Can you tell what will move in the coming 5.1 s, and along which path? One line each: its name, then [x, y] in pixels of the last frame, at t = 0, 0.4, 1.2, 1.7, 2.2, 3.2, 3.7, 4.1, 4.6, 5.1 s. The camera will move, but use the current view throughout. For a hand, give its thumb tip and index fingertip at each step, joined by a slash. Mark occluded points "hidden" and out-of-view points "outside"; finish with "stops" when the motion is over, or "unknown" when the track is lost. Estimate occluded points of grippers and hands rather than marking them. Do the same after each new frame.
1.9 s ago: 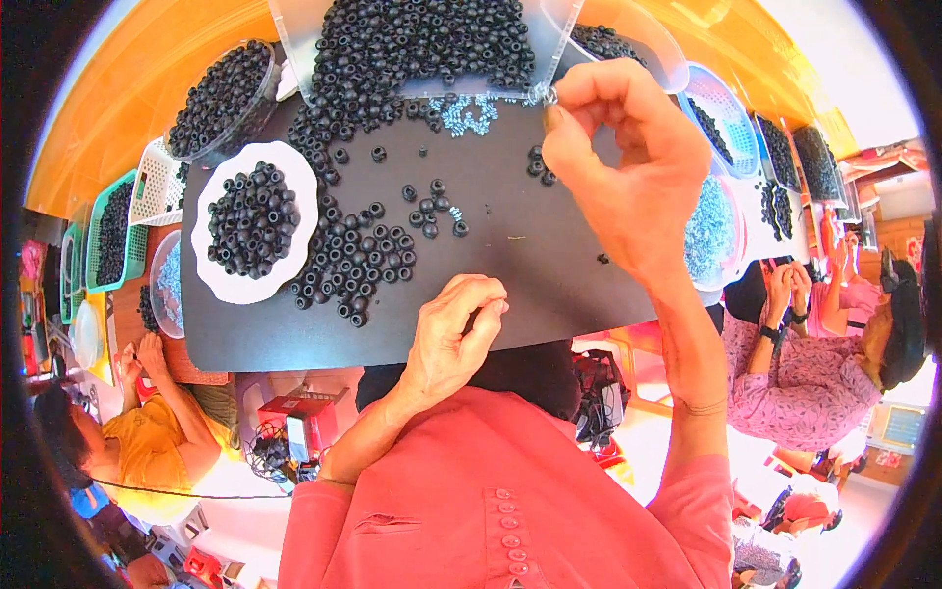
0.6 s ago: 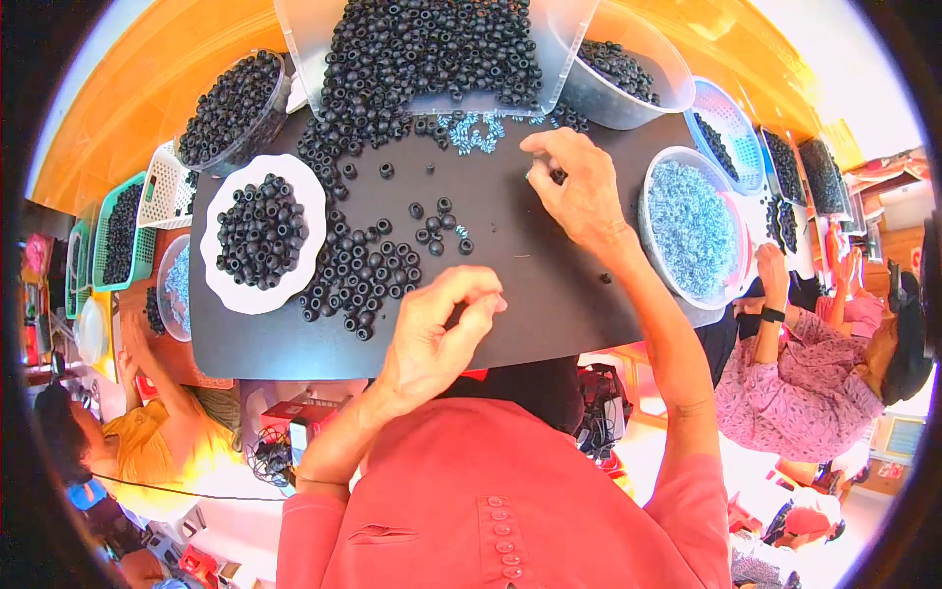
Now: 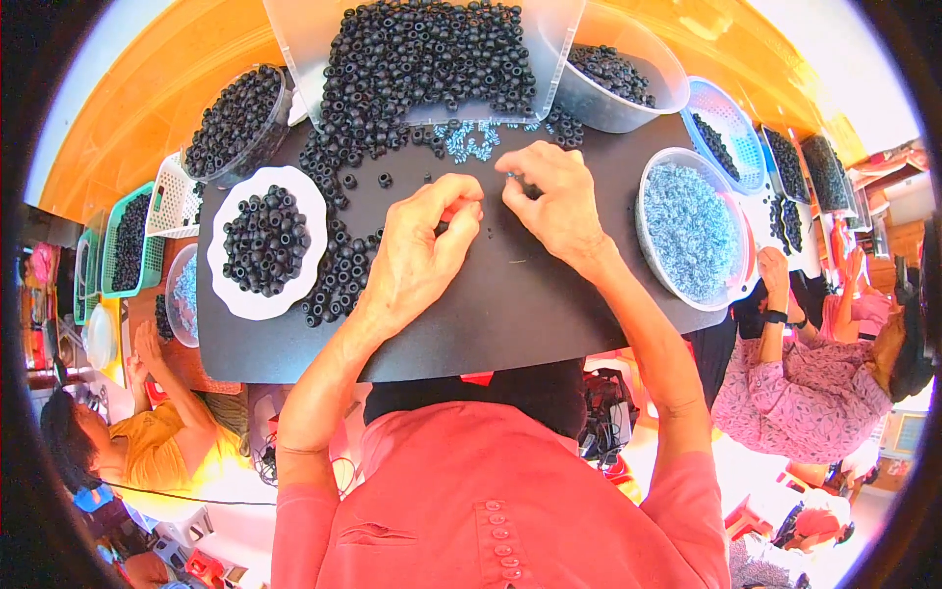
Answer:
small blue ribbed plastic insert: [502, 181] [482, 183] [480, 186] stops
left hand: [473, 212]/[474, 203] [478, 198]/[478, 176] [470, 197]/[473, 179] [474, 200]/[477, 175] [471, 190]/[475, 204] [471, 201]/[473, 182] [469, 201]/[472, 182] [473, 200]/[478, 179] [468, 198]/[473, 189] [466, 191]/[474, 202]
right hand: [514, 182]/[506, 170] [494, 183]/[487, 170] [491, 188]/[487, 177] [491, 192]/[487, 182] [488, 200]/[489, 188] [489, 195]/[485, 181] [488, 194]/[486, 182] [489, 195]/[487, 183] stops

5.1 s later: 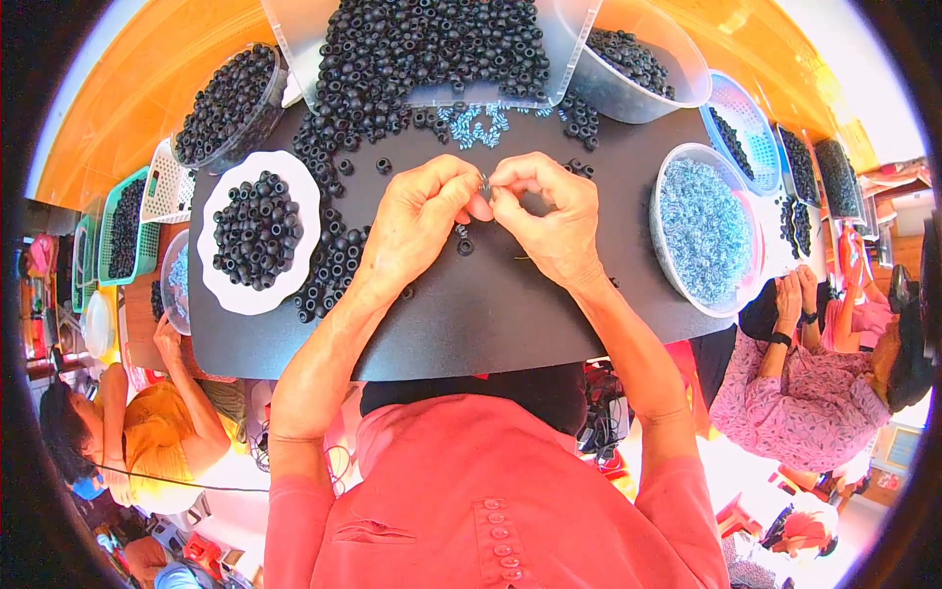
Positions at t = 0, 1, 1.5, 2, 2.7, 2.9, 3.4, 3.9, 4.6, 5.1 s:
small blue ribbed plastic insert: [461, 230] [461, 230] [464, 208] [468, 187] [473, 191] stops
left hand: [472, 180]/[480, 192] [442, 218]/[454, 195] [453, 225]/[470, 205] [458, 202]/[464, 171] [468, 205]/[469, 189] [469, 199]/[472, 200] [470, 203]/[470, 189] [468, 198]/[474, 191] [472, 201]/[469, 218] [469, 205]/[472, 183]
right hand: [499, 189]/[499, 178] [510, 176]/[509, 166] [518, 162]/[515, 155] [484, 196]/[475, 181] [486, 196]/[483, 183] stops

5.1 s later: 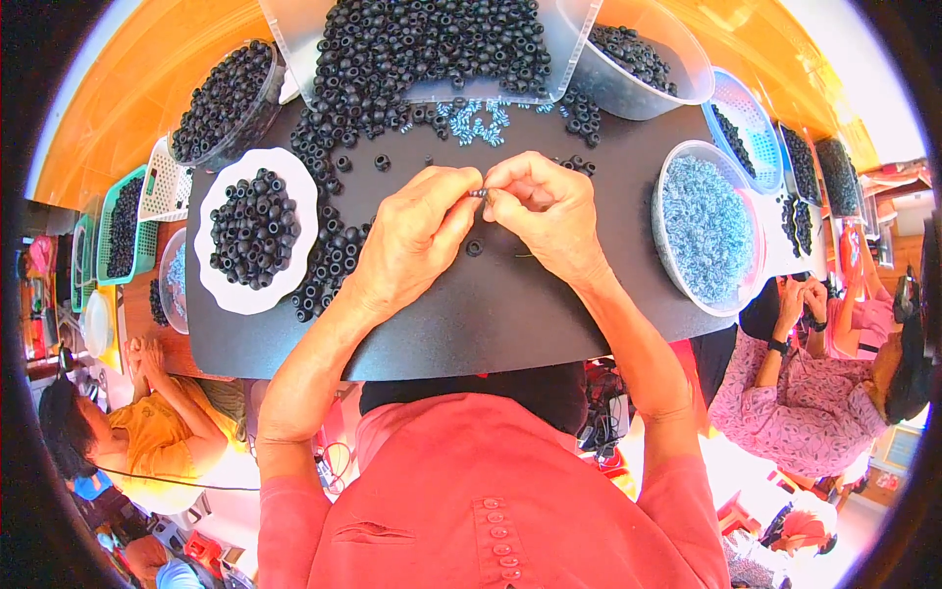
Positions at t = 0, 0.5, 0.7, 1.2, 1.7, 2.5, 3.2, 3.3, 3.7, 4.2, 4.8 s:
left hand: [470, 203]/[473, 180] [470, 205]/[474, 183] [475, 206]/[476, 189] [471, 206]/[475, 184] [464, 194]/[467, 198] [465, 199]/[473, 190] [460, 193]/[465, 190] [459, 193]/[465, 182] [467, 206]/[473, 189] [467, 200]/[477, 205] [463, 210]/[473, 182]

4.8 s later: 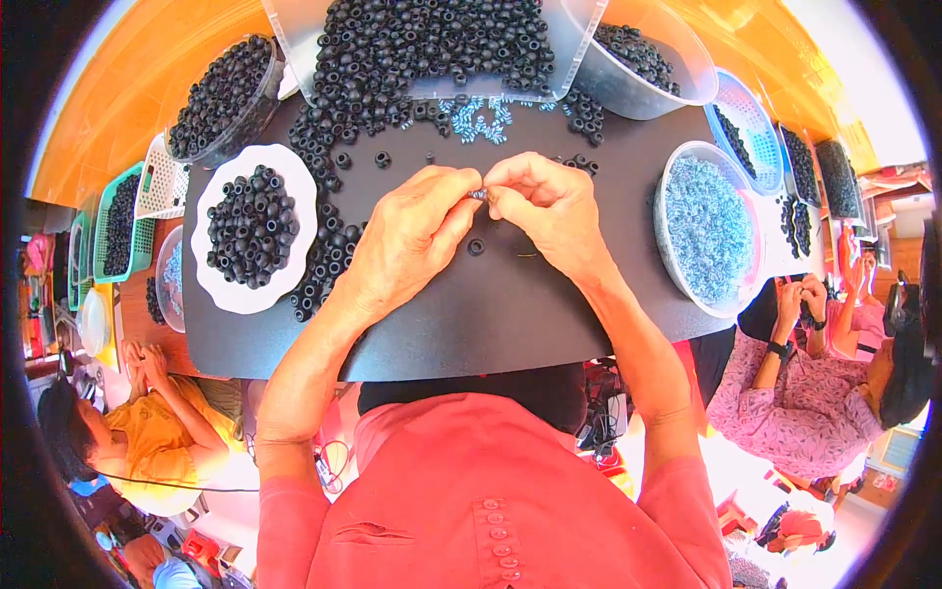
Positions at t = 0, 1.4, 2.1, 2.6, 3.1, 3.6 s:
small blue ribbed plastic insert: [478, 194] [481, 199] [482, 197] [475, 209] [481, 197] [521, 154]
left hand: [465, 208]/[475, 181] [471, 200]/[473, 200] [471, 213]/[477, 193] [461, 190]/[480, 210] [473, 213]/[473, 197] [418, 160]/[439, 177]
right hand: [494, 195]/[487, 182] [492, 204]/[491, 194] [493, 199]/[494, 190] [489, 209]/[490, 199] [488, 205]/[492, 194] [534, 170]/[545, 152]

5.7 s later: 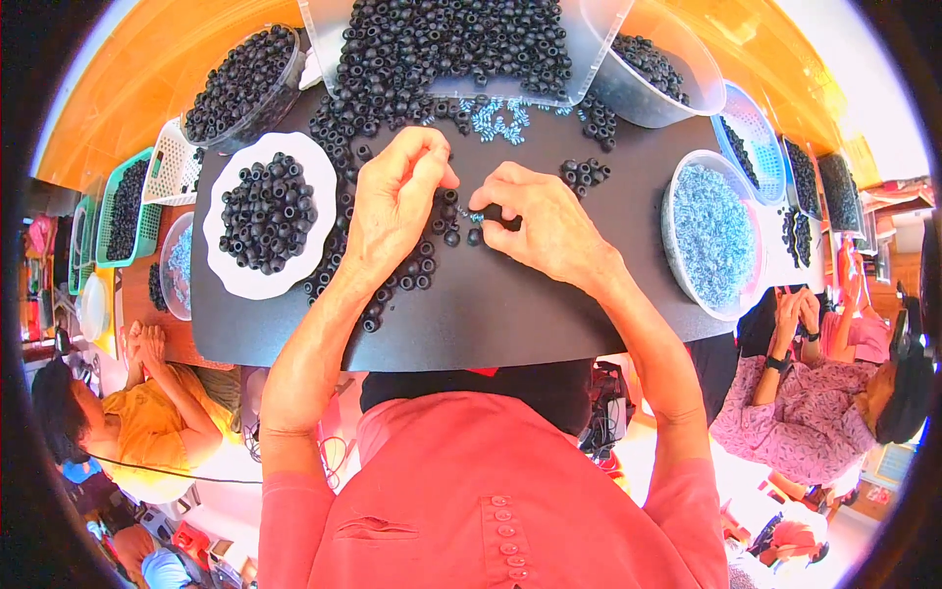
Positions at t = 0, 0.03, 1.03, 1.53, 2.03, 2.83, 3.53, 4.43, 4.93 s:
small blue ribbed plastic insert: [475, 216] [476, 216] [493, 188] [481, 179] [483, 182] [492, 190] [494, 195] [488, 197] [491, 190]
left hand: [438, 150]/[445, 156] [440, 152]/[447, 157] [474, 202]/[489, 175] [471, 192]/[476, 167] [475, 193]/[479, 172] [474, 205]/[486, 179] [486, 202]/[488, 205] [481, 199]/[485, 197] [475, 205]/[487, 179]
right hand: [495, 220]/[486, 205] [496, 220]/[486, 206] [496, 198]/[499, 184] [497, 191]/[494, 172] [494, 191]/[493, 175] [501, 193]/[497, 183] stops

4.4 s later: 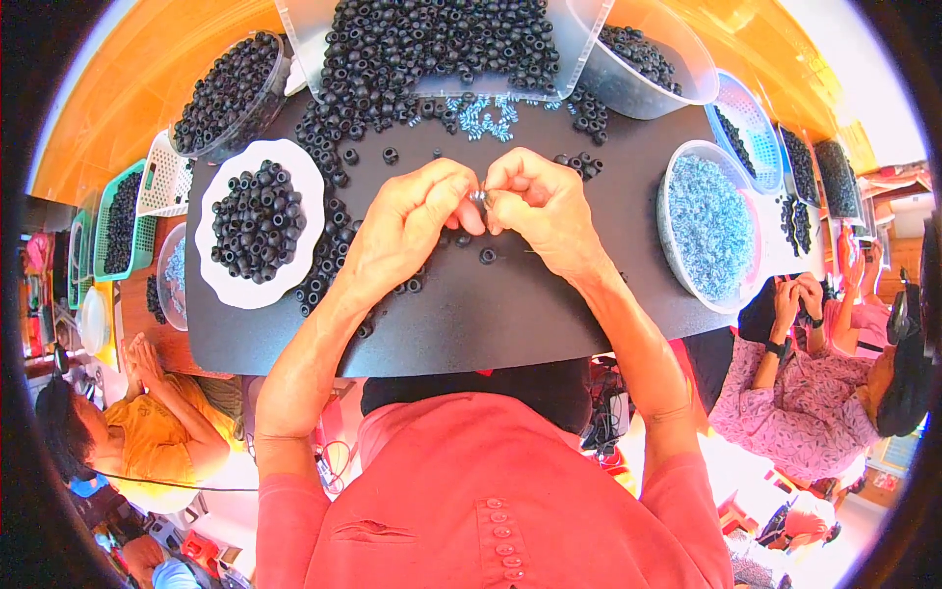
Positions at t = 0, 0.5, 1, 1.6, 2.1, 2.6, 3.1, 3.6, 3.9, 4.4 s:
left hand: [470, 198]/[475, 196] [465, 205]/[476, 177] [476, 201]/[476, 207] [471, 207]/[476, 179] [466, 198]/[472, 190] [466, 213]/[480, 182] [470, 214]/[483, 187] [478, 201]/[476, 216] [474, 193]/[477, 219] [468, 208]/[477, 185]

